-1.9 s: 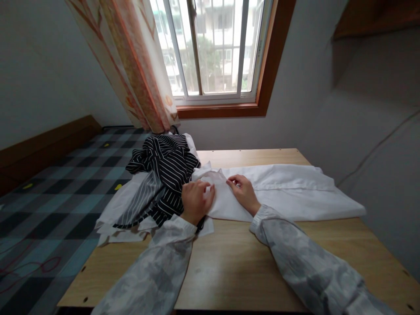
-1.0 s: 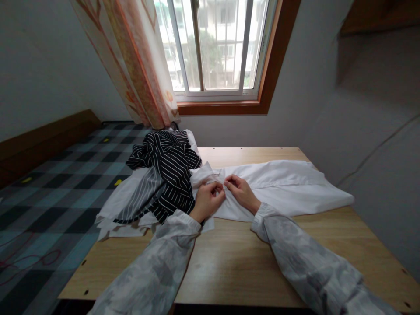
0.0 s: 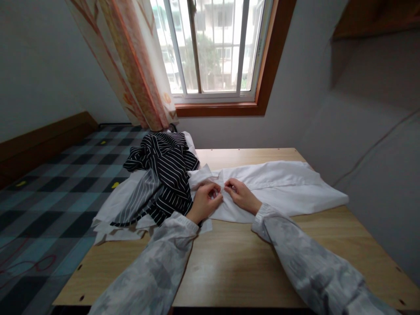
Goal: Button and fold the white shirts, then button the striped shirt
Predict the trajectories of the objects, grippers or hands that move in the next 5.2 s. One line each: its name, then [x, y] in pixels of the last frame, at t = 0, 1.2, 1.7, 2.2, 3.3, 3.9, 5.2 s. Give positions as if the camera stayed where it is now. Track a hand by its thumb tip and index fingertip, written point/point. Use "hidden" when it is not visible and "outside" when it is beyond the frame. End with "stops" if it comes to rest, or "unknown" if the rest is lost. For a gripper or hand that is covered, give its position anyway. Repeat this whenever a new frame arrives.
white button-up shirt: [266, 188] [273, 183] [275, 182] [275, 177] [256, 190] [262, 193] [256, 196]
left hand: [220, 195]/[221, 193] [230, 192]/[230, 188] [241, 184]/[239, 184] [246, 181]/[244, 183] [239, 176]/[237, 179] [265, 185]/[266, 186] [263, 180]/[260, 183]
right hand: [225, 188]/[225, 190] [247, 187]/[245, 189] [249, 181]/[248, 184] [247, 183]/[249, 184] [270, 188]/[267, 185] [265, 185]/[264, 186] [264, 187]/[259, 189]

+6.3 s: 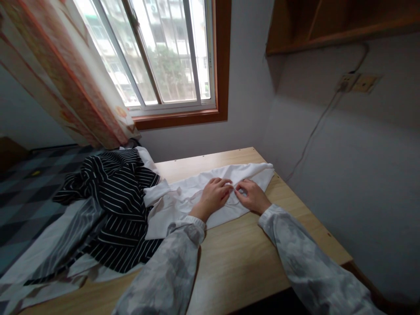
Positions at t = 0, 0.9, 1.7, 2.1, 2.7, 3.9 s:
white button-up shirt: [226, 207] [227, 208] [224, 208] [224, 197] [220, 197] [195, 202]
left hand: [231, 192]/[234, 190] [233, 192]/[236, 190] [229, 188]/[229, 193] [215, 175]/[216, 179] [178, 193]/[170, 178] unknown
right hand: [236, 191]/[237, 193] [235, 191]/[233, 193] [230, 194]/[229, 198] [257, 179]/[263, 192] [263, 176]/[264, 169] [200, 201]/[183, 186]

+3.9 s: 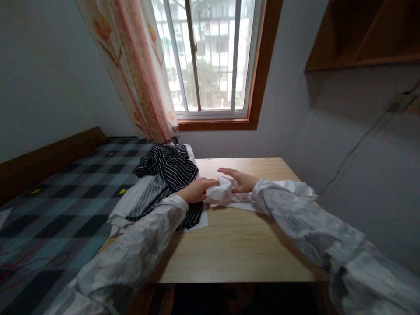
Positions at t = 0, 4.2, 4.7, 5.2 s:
white button-up shirt: [226, 192] [231, 174] [232, 175] [222, 166]
right hand: [230, 191]/[219, 177] [231, 180]/[236, 171] [236, 156]/[239, 157] [234, 147]/[237, 146]

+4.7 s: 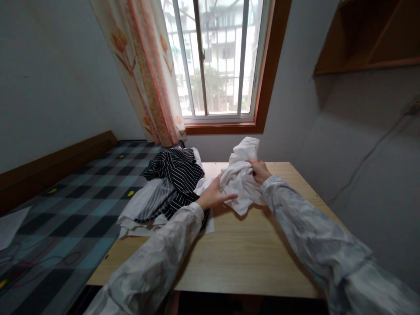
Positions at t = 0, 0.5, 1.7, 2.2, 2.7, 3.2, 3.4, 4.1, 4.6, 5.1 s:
white button-up shirt: [240, 179] [231, 170] [169, 177] [180, 180] [154, 177] [161, 183] stops
left hand: [237, 197]/[228, 171] [215, 181]/[212, 179] [165, 182]/[159, 172] [172, 184]/[172, 178] [195, 176]/[193, 166] [198, 206]/[194, 204] [206, 201]/[199, 201] [245, 204]/[241, 189] [242, 201]/[236, 187] [242, 202]/[236, 186]
right hand: [244, 160]/[247, 161] [241, 151]/[245, 150] [182, 185]/[179, 186] [210, 197]/[209, 187] [267, 198]/[267, 190] [269, 202]/[267, 195] [268, 202]/[267, 195] [262, 202]/[260, 187] [251, 198]/[253, 185] [250, 198]/[252, 185]

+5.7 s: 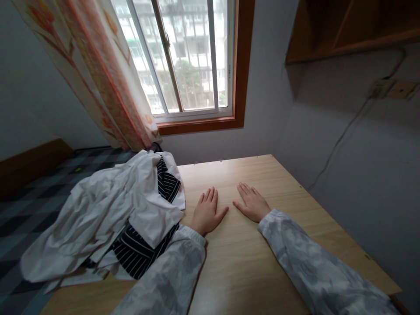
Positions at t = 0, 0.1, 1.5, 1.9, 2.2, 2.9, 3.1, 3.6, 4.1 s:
white button-up shirt: [113, 207] [113, 207] hidden [158, 178] [215, 169] [234, 181] [234, 187] [239, 187] [232, 192]
right hand: [234, 202]/[236, 186] [234, 202]/[236, 186] [236, 201]/[236, 189] [236, 201]/[236, 189] [240, 192]/[238, 181] [253, 188]/[252, 177] [264, 188]/[261, 179] [266, 191]/[262, 181] [304, 184]/[296, 179]

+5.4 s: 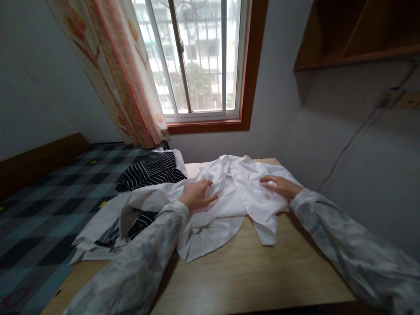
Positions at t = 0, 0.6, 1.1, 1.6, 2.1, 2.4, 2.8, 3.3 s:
white button-up shirt: [231, 194] [232, 213] [232, 215] [232, 216] [234, 217] stops
left hand: [215, 196]/[212, 188] [225, 202]/[217, 200] [225, 188]/[224, 187] [220, 183]/[218, 188] [226, 183]/[225, 184] [227, 187]/[227, 174] [227, 186]/[228, 186] [226, 190]/[235, 181]
right hand: [261, 184]/[258, 183] [249, 201]/[248, 198] [233, 183]/[235, 176] [238, 183]/[239, 180] [239, 175]/[241, 177] [237, 176]/[240, 175] [239, 179]/[232, 174] [237, 181]/[234, 180]

